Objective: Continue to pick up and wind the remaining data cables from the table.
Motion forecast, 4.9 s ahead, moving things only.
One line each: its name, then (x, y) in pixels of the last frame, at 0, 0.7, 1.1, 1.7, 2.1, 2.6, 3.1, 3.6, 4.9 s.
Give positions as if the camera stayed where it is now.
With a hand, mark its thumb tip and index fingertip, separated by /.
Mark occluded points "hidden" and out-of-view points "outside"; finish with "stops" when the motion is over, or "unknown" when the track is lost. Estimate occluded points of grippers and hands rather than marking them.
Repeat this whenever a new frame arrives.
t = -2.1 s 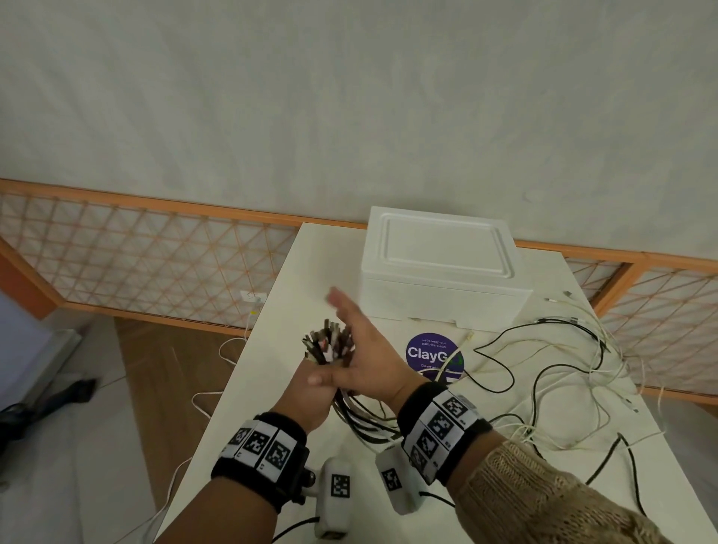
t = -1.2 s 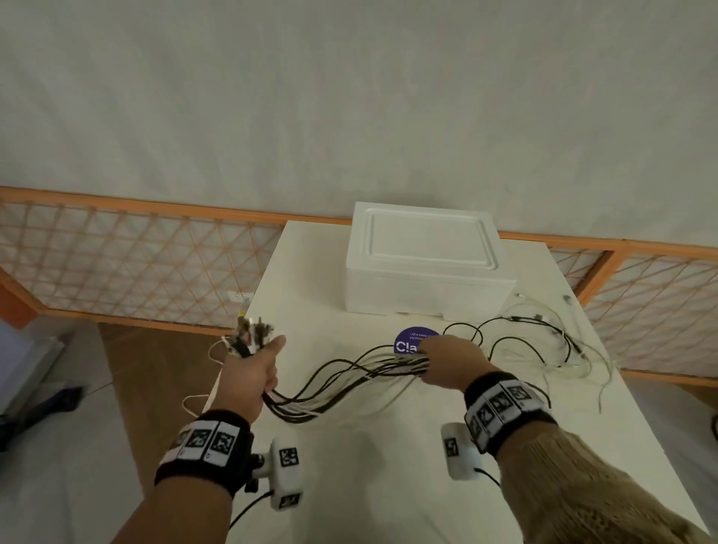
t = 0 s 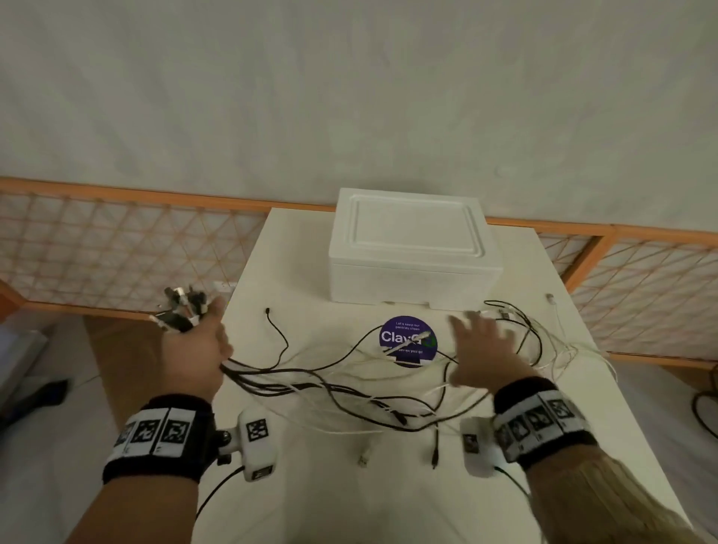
bundle of black and white data cables: (342, 393) (329, 333) (340, 314) (363, 319) (354, 305) (353, 287) (344, 307) (347, 314) (360, 323)
left hand: (221, 297)/(209, 326) (201, 341)/(215, 352) (294, 309)/(250, 266) (283, 284)/(272, 303) (263, 271)/(264, 282) (292, 293)/(291, 302) (317, 298)/(314, 310) (252, 283)/(255, 296) (328, 315)/(329, 321)
right hand: (456, 382)/(453, 316) (385, 341)/(400, 346) (369, 323)/(387, 323) (467, 373)/(469, 370) (498, 389)/(498, 380) (478, 275)/(485, 248) (356, 343)/(353, 305) (532, 403)/(568, 382) (401, 312)/(407, 318)

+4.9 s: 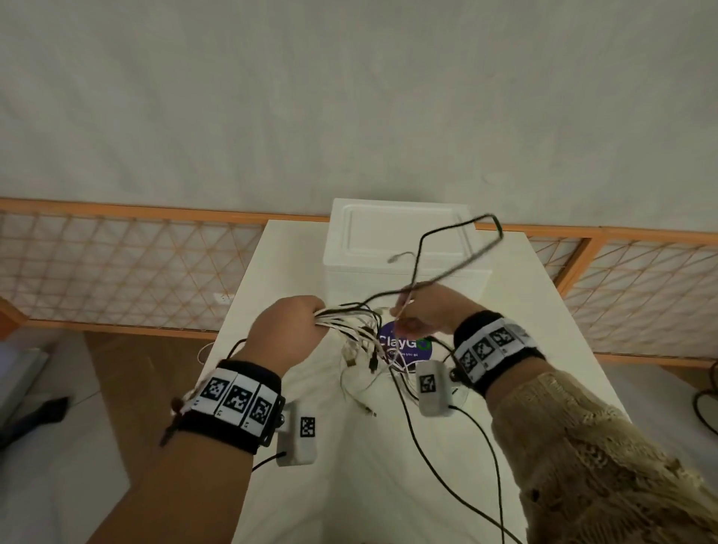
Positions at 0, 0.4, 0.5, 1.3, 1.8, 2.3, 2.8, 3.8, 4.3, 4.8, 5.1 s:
bundle of black and white data cables: (353, 325) (357, 331) (358, 330) (351, 339) (331, 340) (337, 316) (369, 305) (433, 339) (325, 359) (328, 368) (332, 383)
left hand: (322, 318)/(323, 324) (349, 324)/(364, 307) (350, 321)/(361, 316) (319, 316)/(324, 322) (318, 316)/(314, 323) (329, 330)/(332, 319) (314, 339)/(303, 349) (337, 319)/(350, 364) (295, 313)/(294, 325) (302, 307)/(296, 323) (309, 322)/(319, 323)
right hand: (393, 314)/(399, 320) (354, 313)/(353, 319) (353, 313)/(350, 320) (422, 268)/(422, 257) (337, 366)/(326, 279) (336, 320)/(337, 303) (410, 309)/(414, 297) (350, 324)/(350, 328) (335, 368)/(340, 366) (320, 398)/(332, 341) (296, 328)/(295, 325)

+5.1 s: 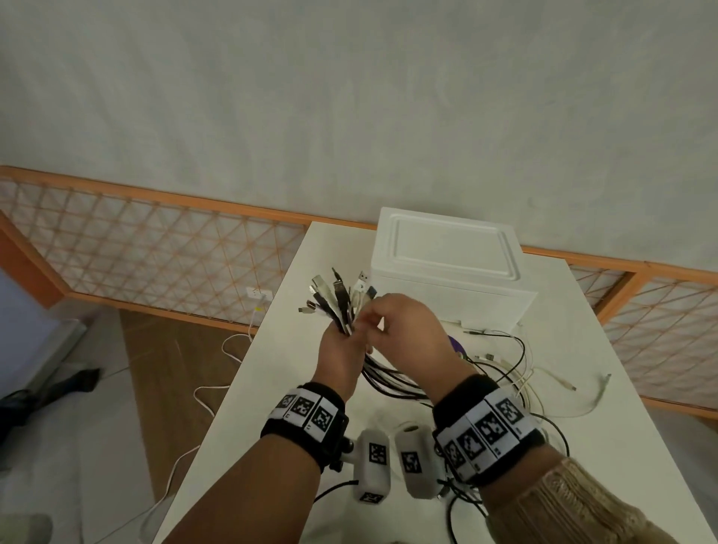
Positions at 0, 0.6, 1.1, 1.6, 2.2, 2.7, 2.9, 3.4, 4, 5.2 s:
bundle of black and white data cables: (384, 381) (371, 380) (360, 406) (358, 405) (374, 399) (397, 415) (396, 412) (391, 420) (389, 424) (386, 411)
left hand: (363, 320)/(371, 322) (376, 342)/(380, 339) (378, 350)/(374, 355) (368, 337)/(372, 339) (388, 358)/(388, 350) (411, 359)/(403, 353) (393, 340)/(397, 346) (397, 368)/(393, 351) (399, 369)/(395, 374) (379, 347)/(373, 332)
right hand: (358, 323)/(356, 320) (327, 326)/(333, 286) (310, 323)/(306, 300) (308, 338)/(302, 310) (318, 320)/(325, 335) (378, 312)/(355, 289) (349, 335)/(332, 326) (377, 310)/(347, 314) (358, 316)/(325, 320) (335, 350)/(322, 347)

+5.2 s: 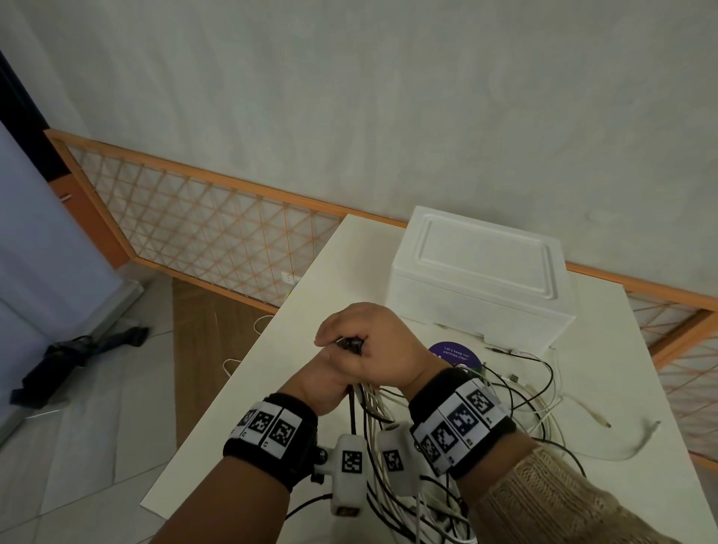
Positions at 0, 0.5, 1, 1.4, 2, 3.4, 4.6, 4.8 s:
bundle of black and white data cables: (370, 415) (362, 415) (363, 416) (360, 414) (381, 425) (390, 434) stops
left hand: (376, 348)/(374, 331) (373, 364)/(377, 371) (380, 363)/(382, 346) (361, 346)/(378, 337) (380, 344)/(375, 324) (351, 324)/(355, 330) (354, 319)/(378, 316) (357, 313)/(380, 310)
right hand: (324, 343)/(315, 338) (325, 314)/(321, 300) (337, 330)/(318, 332) (319, 336)/(309, 313) (340, 357)/(333, 336) (339, 354)/(353, 323) (338, 357)/(345, 332) (343, 354)/(345, 338)

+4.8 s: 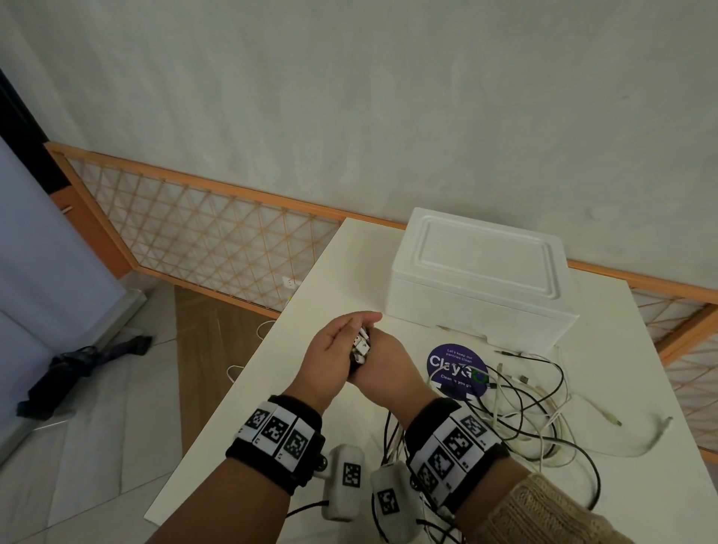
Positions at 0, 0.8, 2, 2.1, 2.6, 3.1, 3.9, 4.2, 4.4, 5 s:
bundle of black and white data cables: (392, 435) (386, 449) (360, 380) (362, 404) (364, 407) (363, 414) (365, 427) (361, 404) (371, 415) (404, 377)
left hand: (356, 319)/(379, 316) (346, 336)/(355, 346) (359, 328)/(354, 341) (359, 330)/(350, 342) (377, 366)/(380, 354) (377, 366)/(383, 368) (375, 379)/(382, 385) (340, 305)/(346, 336) (328, 304)/(337, 339) (307, 303)/(316, 340)
right hand: (343, 360)/(345, 344) (344, 372)/(343, 339) (357, 399)/(356, 364) (363, 396)/(364, 365) (310, 330)/(311, 337) (334, 336)/(320, 331) (329, 343)/(340, 342) (327, 359)/(354, 301) (351, 389)/(349, 355) (458, 411)/(455, 353)

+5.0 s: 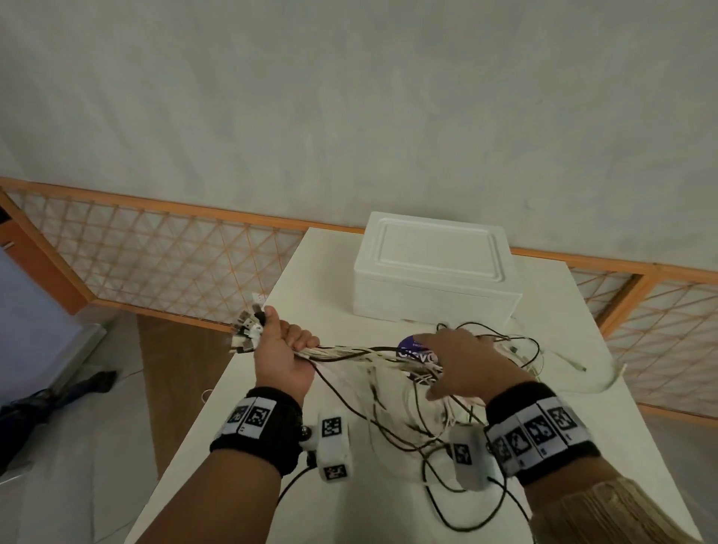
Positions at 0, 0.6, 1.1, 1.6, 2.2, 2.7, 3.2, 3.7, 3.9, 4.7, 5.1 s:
bundle of black and white data cables: (370, 365) (337, 353) (344, 367) (362, 352) (331, 371) (360, 343) (360, 383) (330, 363) (338, 357) (344, 355) (327, 349)
left hand: (272, 307)/(284, 339) (269, 310)/(280, 333) (319, 330)/(326, 347) (267, 319)/(277, 342) (275, 316)/(286, 342) (255, 311)/(264, 339) (239, 332)/(253, 354) (300, 321)/(307, 348) (312, 322)/(339, 348) (329, 370)/(319, 375) (338, 351)/(328, 364)
right hand: (422, 389)/(415, 339) (358, 368)/(363, 369) (345, 377)/(339, 362) (415, 364)/(421, 352) (340, 364)/(332, 371) (399, 371)/(450, 320) (423, 385)/(438, 371) (335, 374)/(338, 367) (342, 365)/(349, 366) (354, 354)/(363, 358) (336, 368)/(319, 305)

